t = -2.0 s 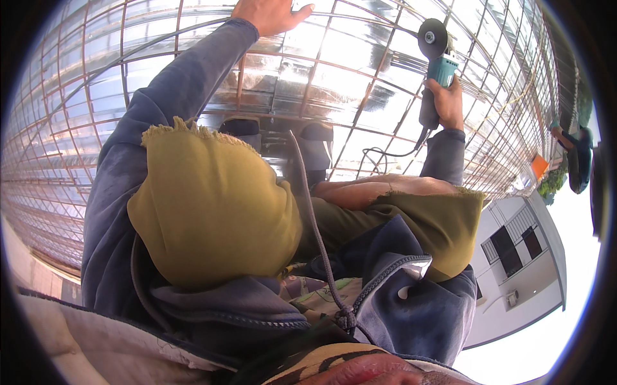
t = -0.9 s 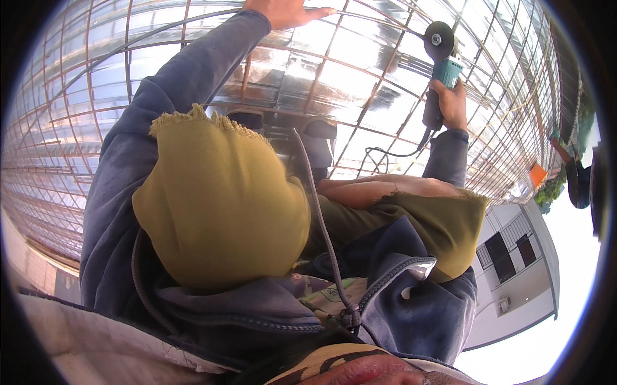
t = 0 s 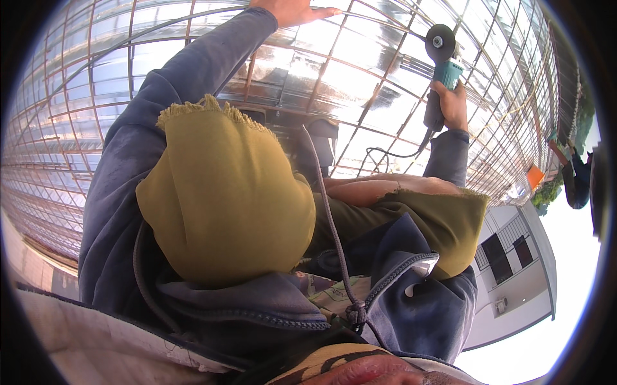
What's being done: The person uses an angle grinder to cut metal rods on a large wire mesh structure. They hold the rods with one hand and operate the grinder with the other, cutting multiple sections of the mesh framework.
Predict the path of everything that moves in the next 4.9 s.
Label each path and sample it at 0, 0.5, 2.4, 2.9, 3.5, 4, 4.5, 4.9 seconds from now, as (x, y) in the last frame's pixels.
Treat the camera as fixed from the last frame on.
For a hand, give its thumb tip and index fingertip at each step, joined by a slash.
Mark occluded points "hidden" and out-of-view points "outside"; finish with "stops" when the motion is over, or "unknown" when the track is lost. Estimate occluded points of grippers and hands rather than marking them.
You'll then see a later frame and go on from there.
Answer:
teal and black angle grinder: (444, 76) (444, 75) (477, 163) (454, 120) (443, 99) (444, 76) (445, 71) (445, 70)
long thin metal rods: (222, 11) (221, 11) (260, 13) (221, 18) (224, 20) (222, 15) stops
left hand: (316, 11)/outside (311, 7)/outside (413, 34)/(416, 25) (299, 16)/(303, 7) (323, 18)/(324, 12) (324, 13)/(320, 5) (322, 12)/(314, 5) (311, 14)/(308, 7)
right hand: (434, 85)/(438, 80) (434, 83)/(438, 79) (465, 162)/(466, 158) (442, 122)/(443, 118) (431, 106)/(436, 100) (434, 83)/(441, 76) (435, 78)/(441, 70) (434, 76)/(440, 70)

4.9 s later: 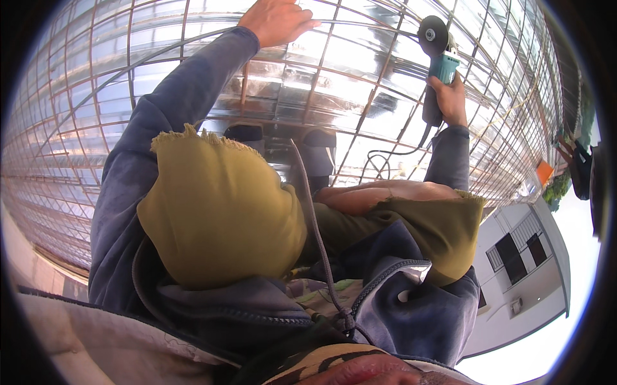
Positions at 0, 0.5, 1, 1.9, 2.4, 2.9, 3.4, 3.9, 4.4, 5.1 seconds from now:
left hand: (301, 25)/(298, 18) (304, 26)/(304, 19) (293, 36)/(306, 21) (295, 37)/(313, 16) (297, 38)/(314, 18) (299, 37)/(314, 19) (300, 37)/(314, 19) (301, 36)/(313, 19) stops

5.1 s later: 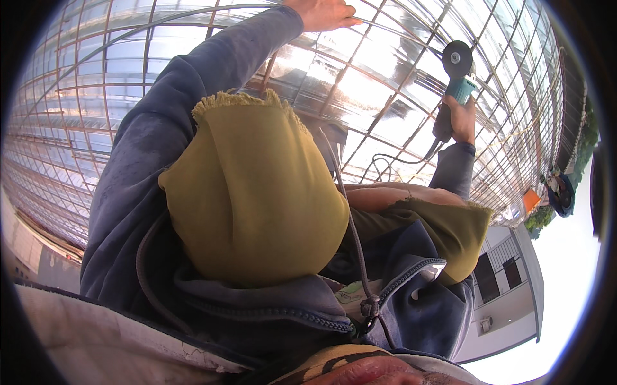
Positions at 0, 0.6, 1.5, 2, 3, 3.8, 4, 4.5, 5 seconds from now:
teal and black angle grinder: (458, 91) (466, 109) (485, 170) (477, 180) (456, 108) (454, 90) stops
long thin metal rods: (255, 7) (257, 6) outside (290, 5) (232, 23) (234, 20) (235, 20) (237, 19) (241, 18)
left hand: (333, 26)/(343, 14) (341, 22)/(351, 11) (290, 6)/outside (411, 40)/(422, 33) (332, 26)/(335, 20) (331, 24)/(331, 14) (336, 25)/(325, 16) (324, 25)/(328, 15) (326, 24)/(332, 13)
right hand: (447, 96)/(451, 92) (453, 111)/(455, 109) (475, 167)/(474, 160) (467, 177)/(467, 171) (443, 113)/(449, 108) (442, 95)/(447, 89) (442, 93)/(449, 88) stops

